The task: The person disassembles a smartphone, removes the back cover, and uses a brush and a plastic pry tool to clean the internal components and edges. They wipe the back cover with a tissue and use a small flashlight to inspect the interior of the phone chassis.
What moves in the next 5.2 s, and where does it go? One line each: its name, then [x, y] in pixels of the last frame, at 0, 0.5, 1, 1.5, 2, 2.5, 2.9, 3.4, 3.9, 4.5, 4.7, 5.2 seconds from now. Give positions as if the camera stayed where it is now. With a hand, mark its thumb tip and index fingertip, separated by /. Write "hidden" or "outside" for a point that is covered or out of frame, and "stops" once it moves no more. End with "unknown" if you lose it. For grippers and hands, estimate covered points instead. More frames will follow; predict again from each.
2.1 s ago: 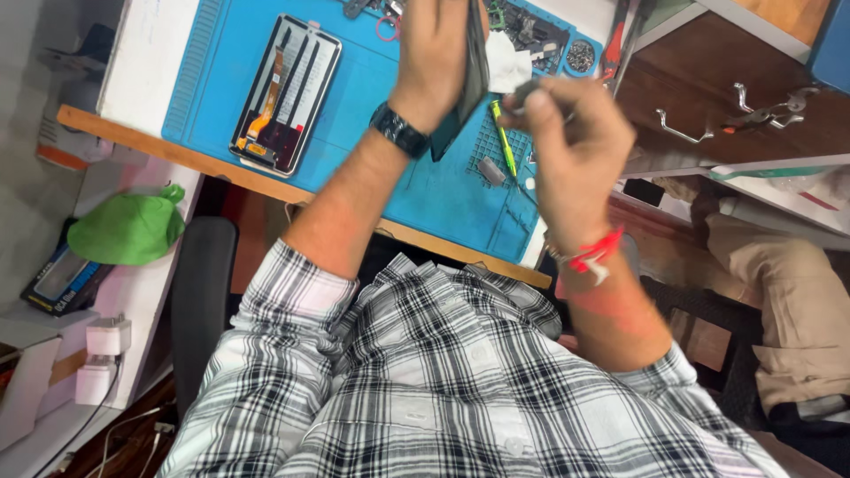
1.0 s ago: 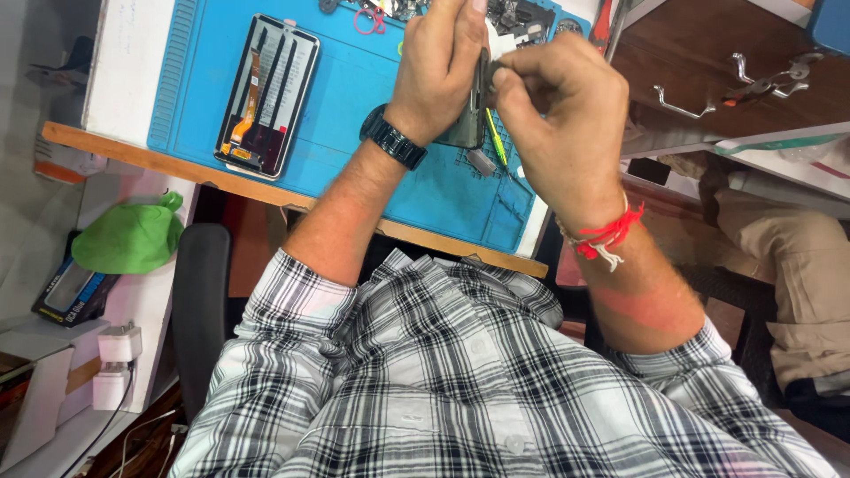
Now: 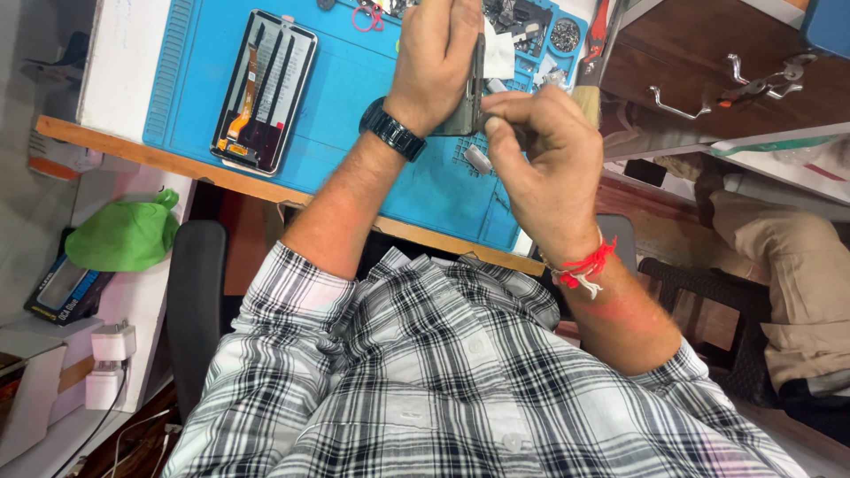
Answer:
black smartphone chassis: [474, 73] [473, 69] [464, 62] [462, 58] [463, 55] [463, 57] [431, 68] [419, 63] [368, 39] [298, 56] [303, 61] [302, 68]
brush with red and black handle: [598, 27] [598, 27] [598, 27] [598, 27] [598, 27] [598, 27] [598, 27] [598, 27] [609, 32] [594, 88] [521, 140] [448, 135]
small flat gray pry tool: [485, 119] [480, 126] [466, 122] [466, 118] [459, 119] [437, 130] [492, 145] hidden hidden hidden hidden hidden
left hand: outside/[475, 9] outside/[470, 11] outside/[460, 5] outside outside outside outside/[437, 15] outside outside/[372, 15] outside/[286, 19] outside/[291, 21] outside/[295, 29]
right hand: [495, 122]/[493, 117] [487, 135]/[490, 127] [473, 124]/[478, 116] [467, 122]/[475, 117] [461, 122]/[467, 118] [429, 147]/[432, 139] [492, 146]/[499, 135] [587, 85]/[616, 64] [593, 83]/[617, 67] [597, 147]/[590, 100] [492, 128]/[495, 101] [459, 133]/[448, 122]

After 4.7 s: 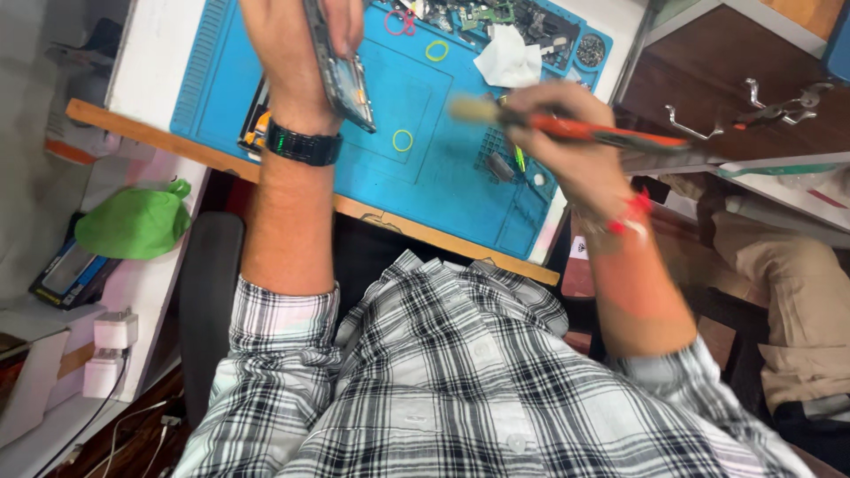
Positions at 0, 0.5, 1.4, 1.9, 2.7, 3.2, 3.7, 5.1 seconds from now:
black smartphone chassis: [335, 56] [333, 62] [332, 57] [285, 50] [339, 61] [343, 60] [474, 126] [489, 162]
brush with red and black handle: [571, 129] [514, 121] [469, 126] [432, 149] [510, 150] [488, 174] [576, 226] [564, 315]
left hand: outside/[326, 16] outside/[329, 24] outside/[329, 20] outside/[273, 10] outside/[331, 22] outside/[343, 18] [498, 41]/[515, 68] [526, 94]/[534, 107]
right hand: [513, 131]/[518, 105] [481, 134]/[471, 123] [437, 169]/[442, 159] [402, 185]/[409, 173] [457, 190]/[450, 175] [439, 207]/[437, 199] [530, 238]/[520, 223] [493, 275]/[476, 262]

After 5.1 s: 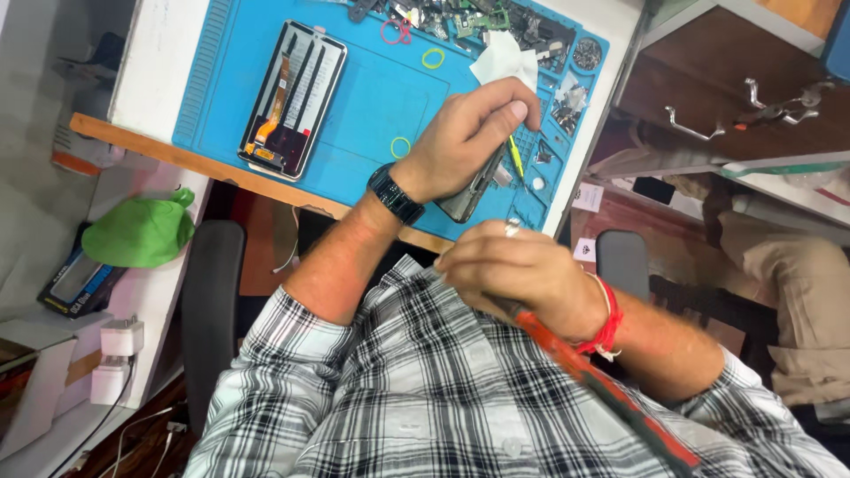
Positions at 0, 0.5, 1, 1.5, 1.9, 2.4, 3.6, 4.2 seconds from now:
black smartphone chassis: [483, 173] [489, 168] [479, 175] [478, 170] [481, 166] [464, 136] [448, 106] [501, 135]
brush with red and black handle: [558, 348] [578, 306] [609, 267] [625, 238] [581, 304] [589, 187] [552, 252] [643, 108]
left hand: [518, 106]/[527, 118] [524, 111]/[534, 121] [516, 102]/[528, 115] [513, 102]/[523, 116] [510, 99]/[519, 116] [468, 21]/[491, 51] outside/[452, 41] [515, 77]/[493, 51]
right hand: [489, 288]/[471, 276] [508, 188]/[516, 189] [497, 197]/[507, 199] [485, 209]/[515, 206] [492, 185]/[494, 190] [507, 129]/[517, 112] [483, 227]/[486, 214] [544, 150]/[545, 151]

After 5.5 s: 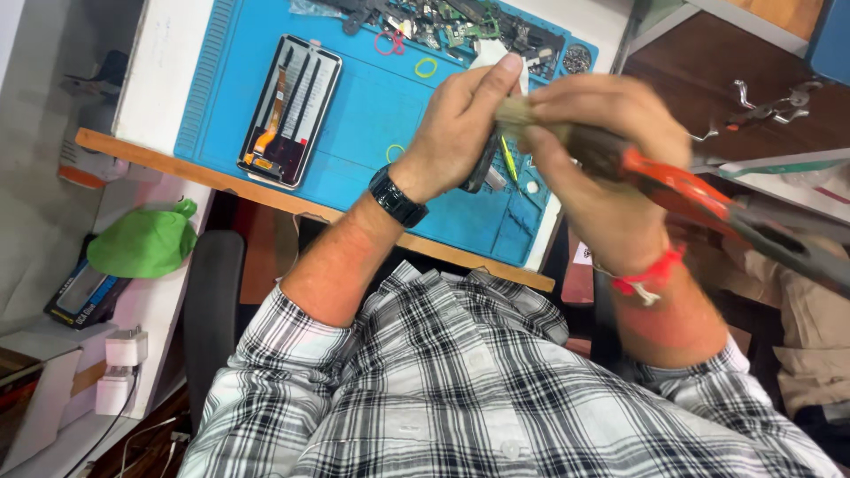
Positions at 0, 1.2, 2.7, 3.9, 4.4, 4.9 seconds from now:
black smartphone chassis: [489, 143] [469, 138] [487, 144] [500, 133] [500, 139] [502, 143]
brush with red and black handle: [671, 183] [611, 199] [605, 209] [490, 295] [499, 288] [478, 249]
left hand: [502, 59]/[505, 113] [469, 20]/[492, 74] [493, 35]/[510, 86] [494, 28]/[516, 79] [475, 25]/[506, 82] [466, 26]/[508, 85]
right hand: [515, 150]/[527, 140] [495, 156]/[505, 126] [515, 179]/[506, 153] [493, 223]/[481, 184] [511, 200]/[505, 174] [488, 184]/[518, 164]

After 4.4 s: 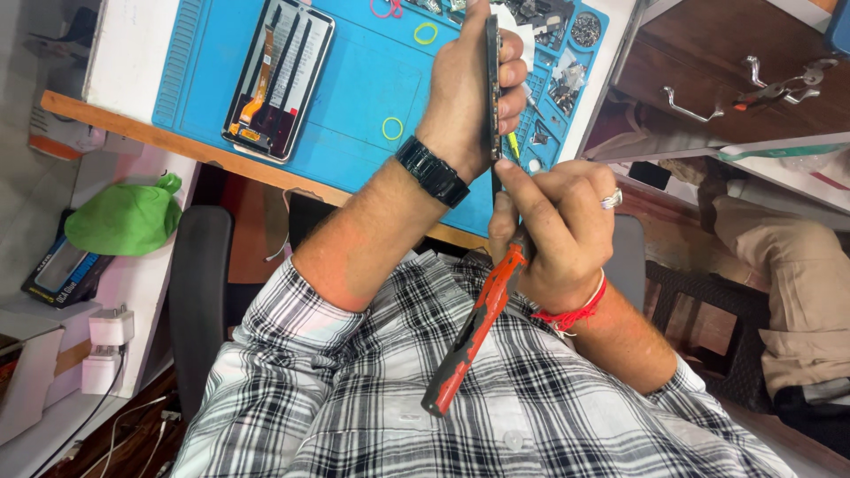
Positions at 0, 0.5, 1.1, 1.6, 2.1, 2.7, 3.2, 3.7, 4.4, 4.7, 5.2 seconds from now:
black smartphone chassis: [495, 122] [498, 127] [498, 134] [498, 135] [503, 138] [506, 139] [507, 139] [509, 140] [505, 142] [500, 137] [537, 115]
brush with red and black handle: [494, 285] [472, 243] [623, 162] [633, 149] [638, 140] [638, 141] [641, 139] [643, 138] [654, 145] [671, 137] [654, 119]
left hand: outside/[504, 60] outside/[505, 63] outside/[498, 59] outside/[508, 60] [460, 3]/[508, 68] [465, 8]/[512, 67] [470, 6]/[515, 65] [477, 4]/[520, 57] [484, 9]/[519, 67] [521, 4]/[527, 54] [475, 28]/[508, 20]
right hand: [507, 191]/[503, 164] [483, 173]/[517, 153] [516, 160]/[514, 158] [522, 160]/[517, 162] [523, 161]/[518, 163] [519, 158]/[521, 155] [530, 161]/[525, 157] [534, 166]/[528, 162] [532, 169]/[527, 159] [583, 145]/[594, 143] [567, 173]/[579, 156]

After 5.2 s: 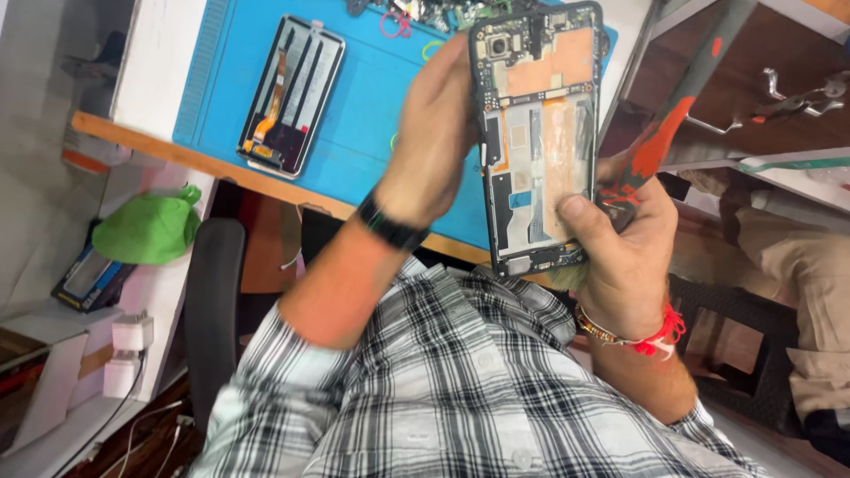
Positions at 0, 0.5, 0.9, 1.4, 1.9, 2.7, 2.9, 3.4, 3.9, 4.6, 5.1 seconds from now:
black smartphone chassis: [538, 139] [549, 132] [558, 133] [563, 142] [556, 152] [536, 171] [532, 174] [541, 156] [553, 141] [548, 144] [543, 147]
brush with red and black handle: [656, 143] [675, 146] [695, 158] [701, 170] [674, 149] [602, 146] [596, 145] [638, 145] [680, 151] [668, 146] [653, 147]
left hand: [475, 56]/[508, 46] [476, 145]/[492, 125] [480, 160]/[496, 135] [479, 165]/[500, 145] [494, 183]/[511, 157] [503, 190]/[510, 166] [502, 190]/[509, 166] [490, 186]/[500, 160] [479, 174]/[495, 149] [482, 178]/[495, 150] [484, 183]/[493, 148]
right hand: [568, 197]/[582, 178] [577, 194]/[594, 183] [584, 204]/[606, 192] [589, 217]/[613, 204] [602, 207]/[602, 181] [584, 205]/[543, 173] [582, 202]/[540, 178] [587, 204]/[578, 180] [592, 206]/[606, 187] [591, 205]/[597, 188] [587, 204]/[593, 177]

